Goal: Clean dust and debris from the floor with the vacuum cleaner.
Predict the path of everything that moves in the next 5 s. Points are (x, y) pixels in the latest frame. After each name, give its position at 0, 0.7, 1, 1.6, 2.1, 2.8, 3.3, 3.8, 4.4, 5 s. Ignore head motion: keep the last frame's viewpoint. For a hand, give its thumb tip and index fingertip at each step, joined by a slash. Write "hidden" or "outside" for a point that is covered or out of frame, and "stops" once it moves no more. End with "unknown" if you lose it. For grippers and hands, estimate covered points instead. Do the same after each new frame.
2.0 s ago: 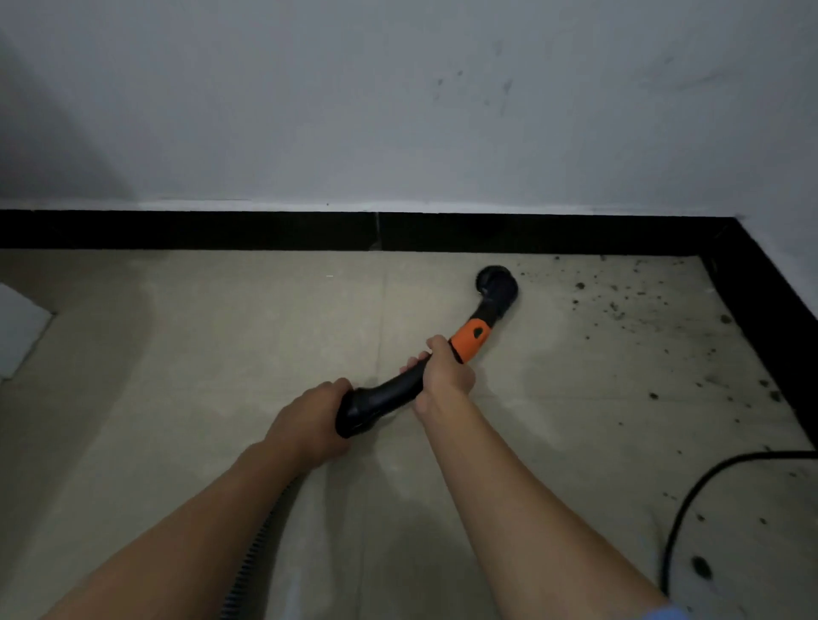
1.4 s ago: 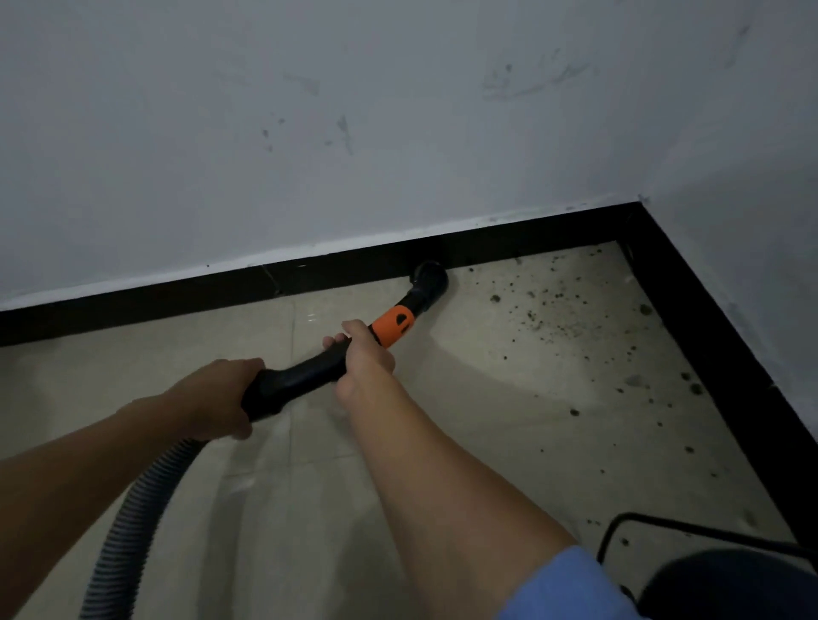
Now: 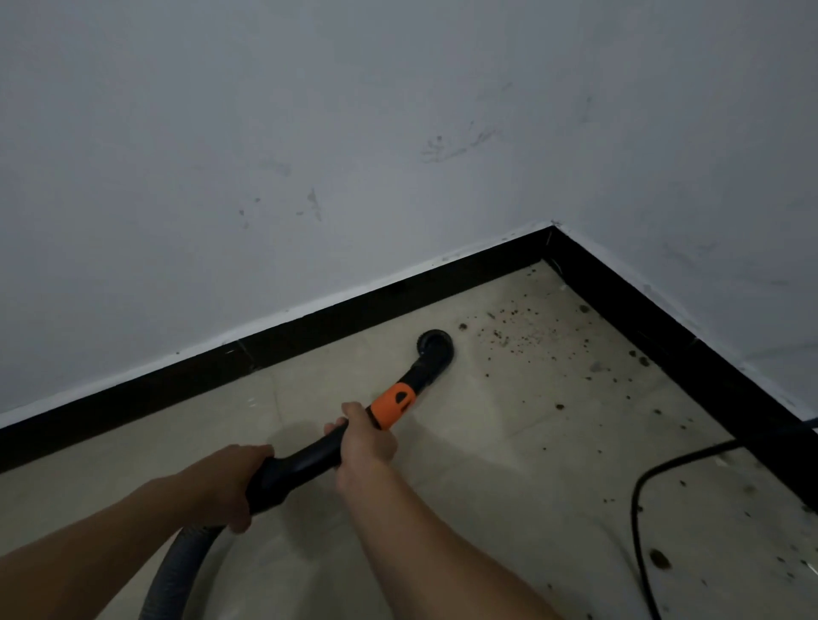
black and orange vacuum wand with hose: (378, 415) (536, 327) (522, 315) (385, 397) (473, 441) (481, 453) (486, 424) (513, 363) (542, 356) (548, 349)
left hand: (244, 522)/(271, 478) (450, 408)/(453, 376) (438, 392)/(441, 364) (273, 509)/(294, 467) (328, 501)/(354, 465) (338, 481)/(363, 453) (347, 464)/(372, 435) (407, 448)/(414, 413) (437, 429)/(444, 394) (447, 420)/(456, 389)
right hand: (335, 410)/(339, 417) (502, 323)/(504, 332) (487, 315)/(490, 320) (348, 388)/(355, 402) (430, 428)/(431, 434) (442, 432)/(439, 440) (447, 405)/(445, 411) (474, 353)/(475, 358) (503, 345)/(505, 351) (509, 342)/(513, 346)

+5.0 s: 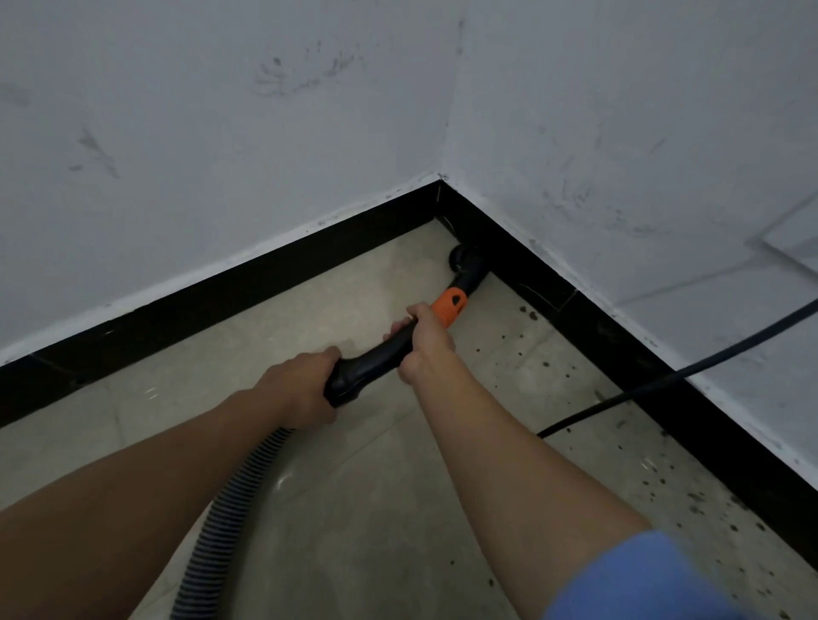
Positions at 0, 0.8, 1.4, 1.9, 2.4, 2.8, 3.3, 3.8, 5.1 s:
black and orange vacuum wand with hose: (437, 317) (429, 409) (476, 431) (458, 402) (418, 414) (391, 489) (413, 551) outside outside
left hand: (335, 411)/(341, 374) (300, 434)/(315, 403) (333, 437)/(352, 410) (306, 448)/(328, 415) (241, 501)/(275, 463) (211, 523)/(248, 487) outside/(259, 614) outside outside
right hand: (397, 313)/(402, 318) (381, 387)/(386, 391) (428, 404)/(435, 409) (410, 381)/(415, 389) (369, 388)/(375, 402) (335, 459)/(333, 469) (346, 539)/(356, 547) outside outside

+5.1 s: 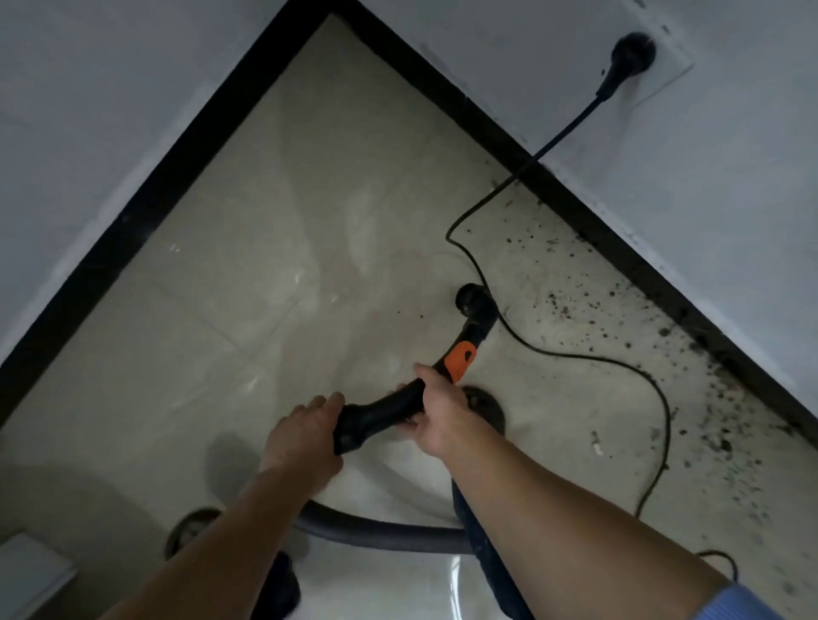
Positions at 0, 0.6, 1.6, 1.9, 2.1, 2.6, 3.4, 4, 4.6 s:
black and orange vacuum wand with hose: (446, 371) (330, 388) (592, 466) (532, 404) (444, 364) (418, 283) (473, 301) (442, 253) (498, 322)
left hand: (337, 441)/(343, 404) (241, 483)/(233, 456) (476, 524)/(477, 491) (430, 464)/(428, 435) (346, 434)/(345, 411) (323, 358)/(325, 335) (372, 337)/(377, 315) (339, 295)/(345, 278) (390, 331)/(401, 310)
right hand: (407, 369)/(406, 384) (301, 378)/(297, 394) (545, 449)/(542, 459) (491, 392)/(488, 399) (407, 361)/(405, 370) (388, 280)/(387, 289) (444, 287)/(439, 296) (407, 245)/(404, 252) (469, 300)/(463, 305)

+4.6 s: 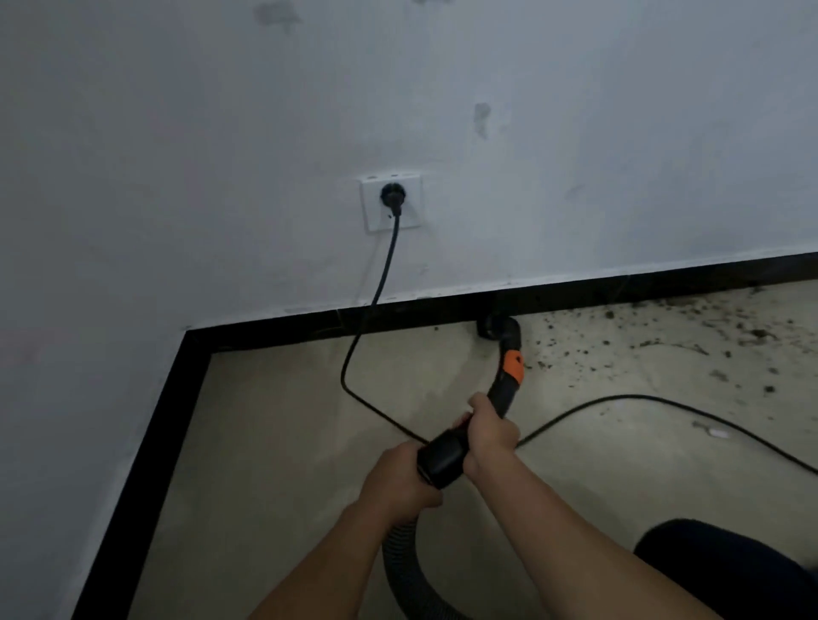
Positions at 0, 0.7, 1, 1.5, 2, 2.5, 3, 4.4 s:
black and orange vacuum wand with hose: (504, 390) (365, 380) (337, 393) (553, 370) (482, 391) (480, 415) (677, 451) (546, 444)
left hand: (437, 500)/(427, 469) (303, 518)/(292, 503) (301, 536)/(288, 522) (507, 470)/(489, 447) (447, 514)/(434, 491) (458, 568)/(446, 534) (560, 533)/(558, 501) (497, 582)/(495, 552)
right hand: (467, 402)/(468, 411) (330, 403)/(334, 410) (310, 419)/(315, 426) (519, 382)/(520, 387) (450, 410)/(452, 415) (457, 438)/(459, 444) (621, 449)/(621, 458) (514, 458)/(514, 463)

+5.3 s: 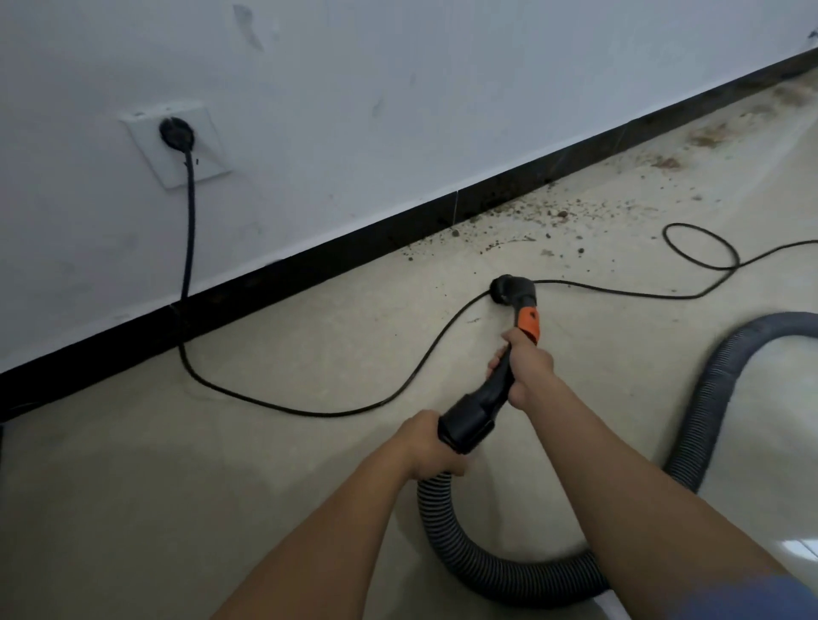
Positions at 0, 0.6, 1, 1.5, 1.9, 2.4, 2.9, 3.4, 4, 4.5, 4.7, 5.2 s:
black and orange vacuum wand with hose: (524, 337) (458, 392) (497, 328) (448, 356) (406, 368) (415, 395) (386, 315) (487, 309) (448, 283) (460, 322) (502, 314) (658, 318)
left hand: (466, 471)/(454, 439) (379, 558)/(379, 522) (443, 444)/(429, 413) (400, 513)/(395, 478) (419, 544)/(418, 494) (400, 590)/(398, 554) (392, 436)/(380, 417) (447, 417)/(441, 400) (460, 398)/(454, 387) (487, 464)/(484, 443) (491, 451)/(486, 433) (574, 404)/(567, 383)
right hand: (496, 338)/(500, 346) (433, 394)/(436, 402) (474, 322)/(480, 330) (424, 358)/(428, 367) (383, 373)/(392, 380) (391, 403)/(398, 407) (374, 317)/(376, 334) (470, 315)/(466, 332) (437, 290)/(437, 309) (446, 330)/(451, 351) (483, 325)/(482, 347) (638, 316)/(619, 336)

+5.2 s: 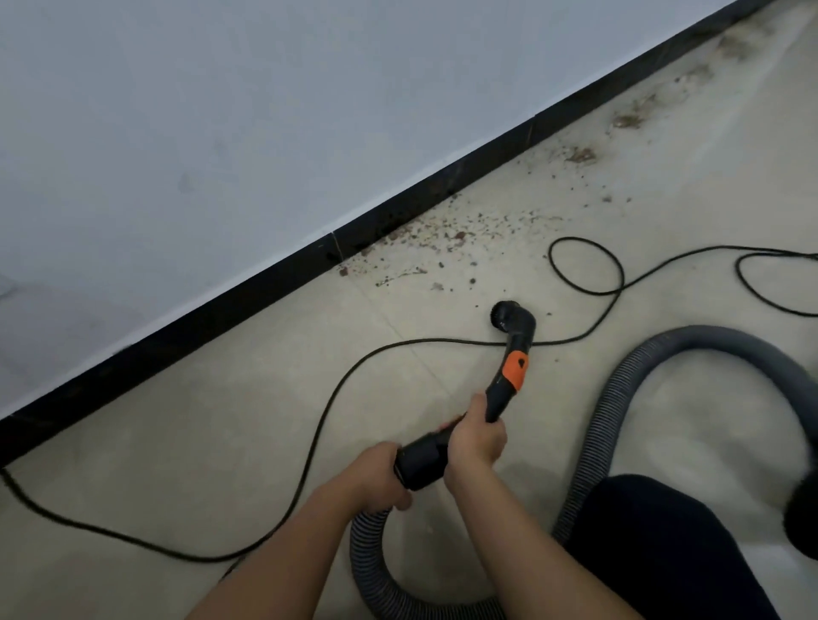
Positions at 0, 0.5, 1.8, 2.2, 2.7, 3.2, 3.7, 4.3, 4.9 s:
black and orange vacuum wand with hose: (501, 394) (493, 347) (345, 315) (351, 305) (407, 319) (417, 285) (429, 360) (485, 384) (440, 420)
left hand: (405, 503)/(407, 474) (414, 447)/(407, 424) (342, 446)/(342, 426) (351, 427)/(346, 413) (388, 447)/(382, 424) (390, 393)/(380, 378) (353, 474)/(349, 447) (370, 439)/(382, 410) (363, 537)/(364, 505)
right hand: (481, 394)/(466, 413) (472, 346)/(462, 365) (331, 324)/(334, 340) (339, 313)/(345, 329) (392, 325)/(396, 342) (406, 288)/(407, 304) (408, 361)/(402, 377) (454, 369)/(451, 380) (414, 413)/(419, 422)

